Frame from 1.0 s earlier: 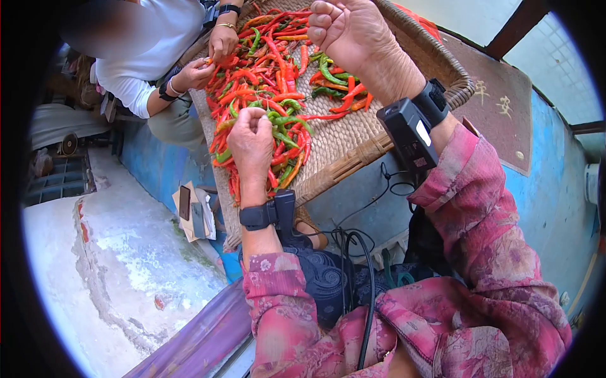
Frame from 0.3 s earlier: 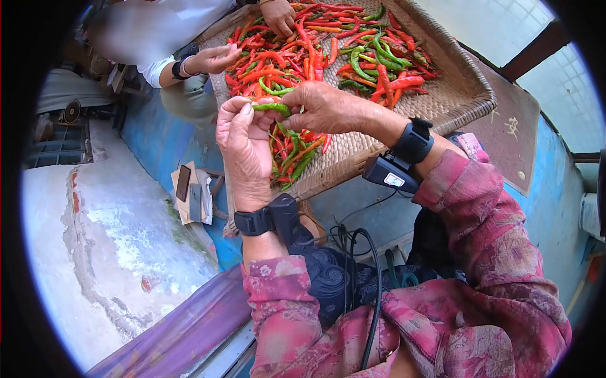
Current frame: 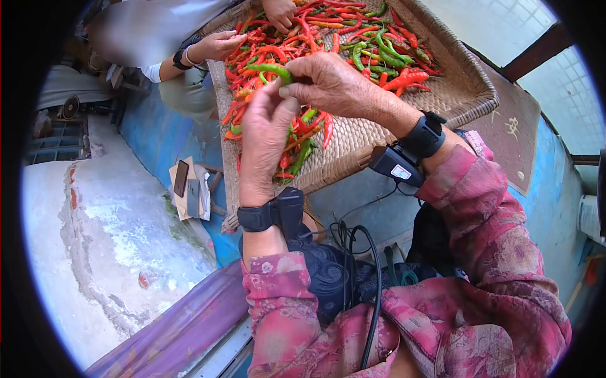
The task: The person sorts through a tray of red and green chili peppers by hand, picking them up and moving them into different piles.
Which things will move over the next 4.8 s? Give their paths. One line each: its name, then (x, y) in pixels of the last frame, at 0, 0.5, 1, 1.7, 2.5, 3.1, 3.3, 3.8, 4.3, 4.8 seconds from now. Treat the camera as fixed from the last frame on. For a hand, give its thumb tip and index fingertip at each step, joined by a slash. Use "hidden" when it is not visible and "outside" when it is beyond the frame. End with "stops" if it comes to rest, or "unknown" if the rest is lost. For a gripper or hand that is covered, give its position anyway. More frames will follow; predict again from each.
curved green chili pepper: (274, 70) (325, 40) (365, 18) hidden hidden hidden hidden hidden hidden hidden
large red chili pepper: hidden hidden hidden hidden hidden hidden hidden (311, 117) (314, 100) hidden
orange-red chili pepper: hidden hidden hidden hidden hidden hidden hidden (305, 80) (252, 103) (277, 103)
left hand: (286, 91)/(284, 81) (307, 85)/(315, 95) (306, 89)/(309, 75) (307, 83)/(311, 83) (304, 108)/(302, 108) (302, 107)/(297, 107) (304, 107)/(299, 107) (268, 88)/(278, 90) (266, 87)/(274, 93) (291, 92)/(296, 100)
right hand: (282, 94)/(289, 88) (321, 28)/(318, 25) outside/(375, 2) (325, 78)/(334, 72) (345, 114)/(345, 107) (328, 120)/(335, 113) (323, 118)/(331, 113) (284, 96)/(295, 90) (294, 49)/(279, 61) (283, 78)/(288, 92)

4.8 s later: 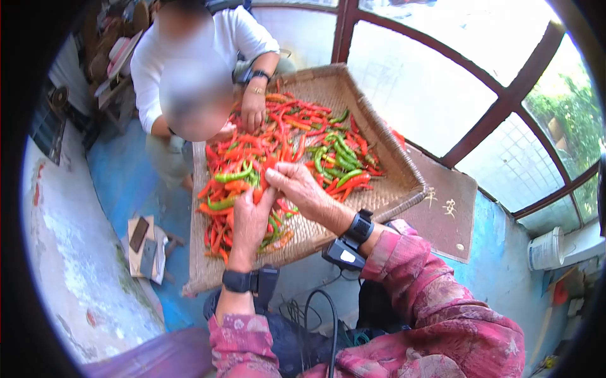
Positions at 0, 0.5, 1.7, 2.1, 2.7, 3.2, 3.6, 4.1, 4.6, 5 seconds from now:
orange-red chili pepper: (259, 191) (272, 208) (286, 180) (322, 134) hidden hidden hidden hidden hidden hidden
slender red chili pepper: hidden hidden hidden hidden hidden (267, 193) (294, 130) hidden hidden hidden
wrinkled green chili pepper: hidden hidden hidden hidden hidden hidden hidden hidden (271, 195) (261, 185)
left hand: (273, 185)/(272, 191) (267, 177)/(282, 173) (285, 181)/(293, 195) (282, 188)/(285, 196) (290, 215)/(291, 211) (248, 173)/(264, 177) (247, 192)/(239, 174) (267, 200)/(257, 174) (275, 204)/(266, 194) (271, 191)/(261, 191)
right hand: (268, 172)/(269, 184) (344, 118)/(327, 128) (286, 161)/(284, 176) (335, 112)/(329, 121) (362, 117)/(370, 106) (281, 207)/(281, 200) (309, 150)/(309, 144) (347, 143)/(349, 135) (307, 183)/(309, 178) (267, 184)/(271, 190)

